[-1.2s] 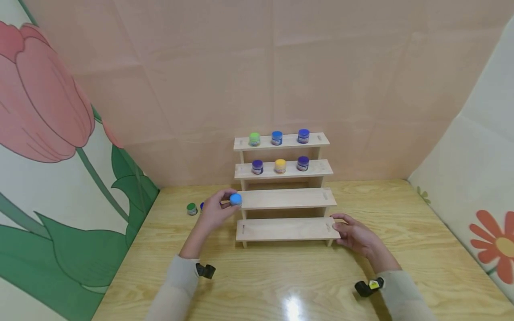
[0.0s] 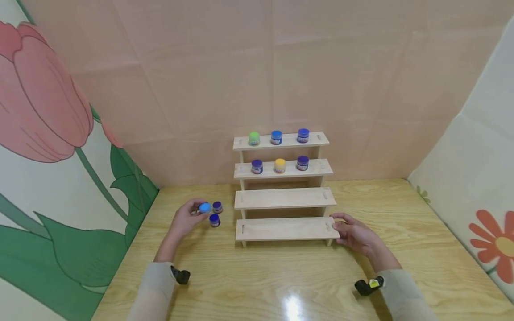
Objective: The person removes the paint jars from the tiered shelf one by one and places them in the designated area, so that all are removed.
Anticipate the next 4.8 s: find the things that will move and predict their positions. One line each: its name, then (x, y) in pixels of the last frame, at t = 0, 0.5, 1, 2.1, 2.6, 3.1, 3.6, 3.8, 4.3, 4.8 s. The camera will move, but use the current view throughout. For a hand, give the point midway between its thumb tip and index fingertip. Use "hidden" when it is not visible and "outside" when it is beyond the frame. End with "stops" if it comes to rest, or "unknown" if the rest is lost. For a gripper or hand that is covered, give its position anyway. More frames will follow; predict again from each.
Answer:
paint jar with light blue lid: (204, 209) (200, 216) (199, 220) stops
left hand: (216, 208) (210, 215) (209, 219) (212, 220) (218, 199) (243, 179) (260, 168) (262, 166) stops

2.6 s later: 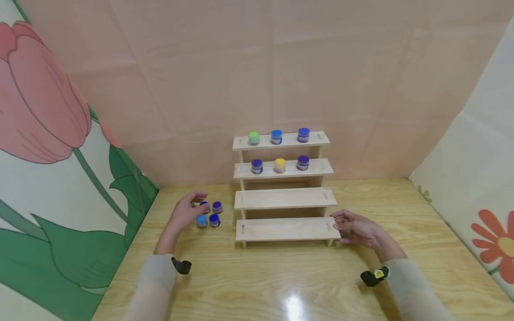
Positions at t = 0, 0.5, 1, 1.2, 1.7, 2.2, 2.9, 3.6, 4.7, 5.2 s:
paint jar with purple lid: (257, 166) (257, 166) (257, 166) (257, 166) (257, 166) (253, 167) (230, 179) (205, 197) (178, 211) (183, 216)
left hand: (217, 199) (243, 179) (259, 168) (262, 166) (268, 164) (265, 166) (242, 179) (217, 196) (189, 209) (194, 215)

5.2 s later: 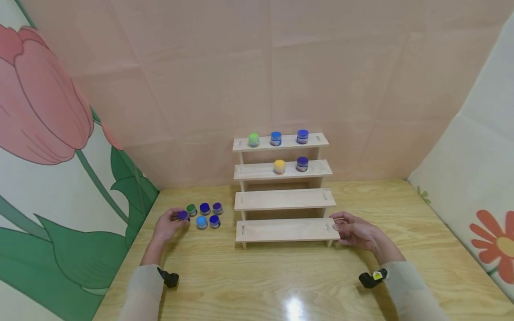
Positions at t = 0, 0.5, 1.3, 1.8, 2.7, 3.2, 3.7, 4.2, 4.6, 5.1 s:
paint jar with yellow lid: (279, 166) (279, 166) (279, 166) (279, 166) (279, 166) (279, 166) (280, 166) (279, 165) (274, 165) (257, 173)
left hand: (194, 216) (198, 220) (197, 212) (217, 192) (263, 169) (281, 163) (289, 163) (291, 164) (287, 165) (269, 173)

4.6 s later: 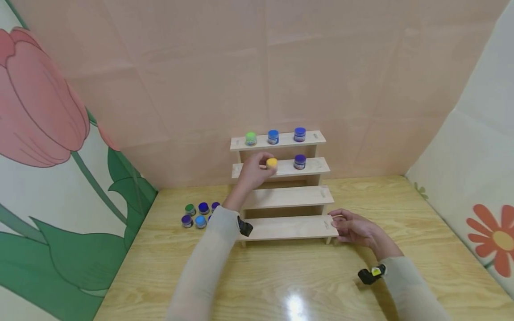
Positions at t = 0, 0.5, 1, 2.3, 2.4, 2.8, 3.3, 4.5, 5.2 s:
paint jar with yellow lid: (271, 164) (254, 172) (230, 185) (210, 214) (209, 215) (207, 222) (208, 228) (209, 234) (209, 235)
left hand: (284, 164) (267, 171) (243, 185) (222, 212) (221, 213) (219, 220) (220, 228) (222, 230) (248, 193)

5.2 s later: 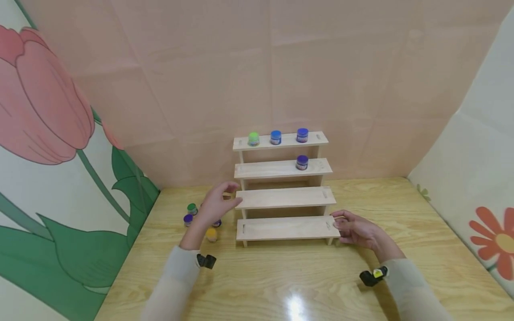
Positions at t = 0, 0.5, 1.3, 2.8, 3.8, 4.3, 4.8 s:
paint jar with purple lid: (302, 162) (302, 162) (302, 162) (295, 166) (252, 186) (230, 200) (214, 210)
left hand: (250, 193) (278, 174) (306, 160) (309, 166) (265, 187) (243, 201) (226, 210)

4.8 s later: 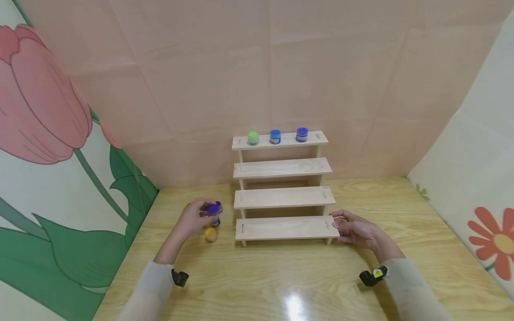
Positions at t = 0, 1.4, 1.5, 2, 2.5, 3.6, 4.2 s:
paint jar with purple lid: (213, 210) (195, 231) (196, 231) (195, 231) (196, 233) hidden hidden
left hand: (225, 210) (207, 231) (207, 232) (207, 231) (216, 205) (249, 156) (259, 140)

